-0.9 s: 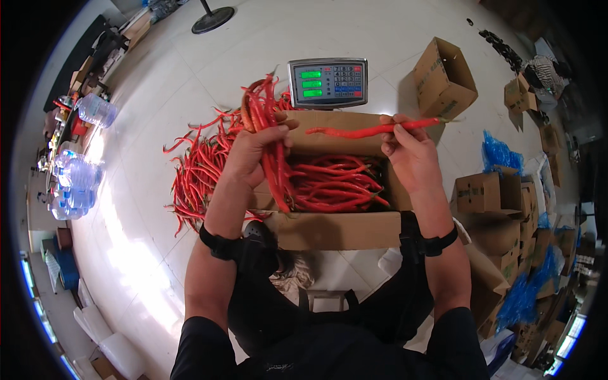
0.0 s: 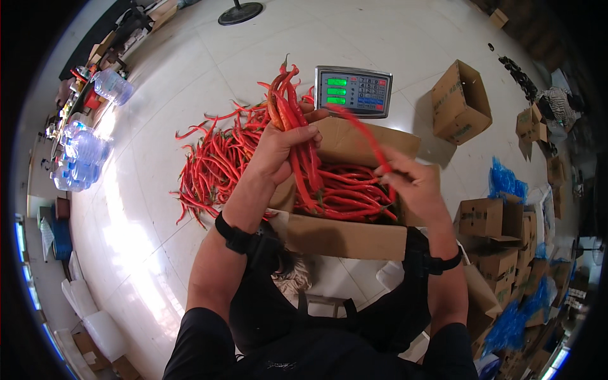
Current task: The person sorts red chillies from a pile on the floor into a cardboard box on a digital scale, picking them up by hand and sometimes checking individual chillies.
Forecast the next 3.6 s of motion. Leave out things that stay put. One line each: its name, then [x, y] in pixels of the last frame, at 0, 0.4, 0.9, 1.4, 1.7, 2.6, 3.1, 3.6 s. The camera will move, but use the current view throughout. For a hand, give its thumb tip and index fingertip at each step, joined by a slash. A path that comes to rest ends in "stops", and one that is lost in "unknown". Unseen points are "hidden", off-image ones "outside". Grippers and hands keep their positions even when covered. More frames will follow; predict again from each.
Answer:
bunch of red chillies: [296, 138] [302, 137] [340, 154] [348, 165] [319, 152] [324, 153] [319, 157] [311, 153]
long red chilli: hidden [309, 116] [358, 140] [372, 155] [394, 167] [382, 144] [362, 160] [384, 139]
left hand: [313, 128]/[310, 108] [323, 132]/[327, 110] [358, 168]/[360, 154] [365, 185]/[370, 178] [338, 133]/[343, 136] [338, 135]/[336, 123] [332, 138]/[328, 124] [324, 127]/[323, 118]
right hand: [390, 177]/[381, 161] [381, 195]/[378, 189] [377, 163]/[373, 156] [381, 159]/[372, 155] [413, 151]/[405, 148] [400, 149]/[389, 149] [390, 161]/[392, 150] [389, 157]/[387, 154]

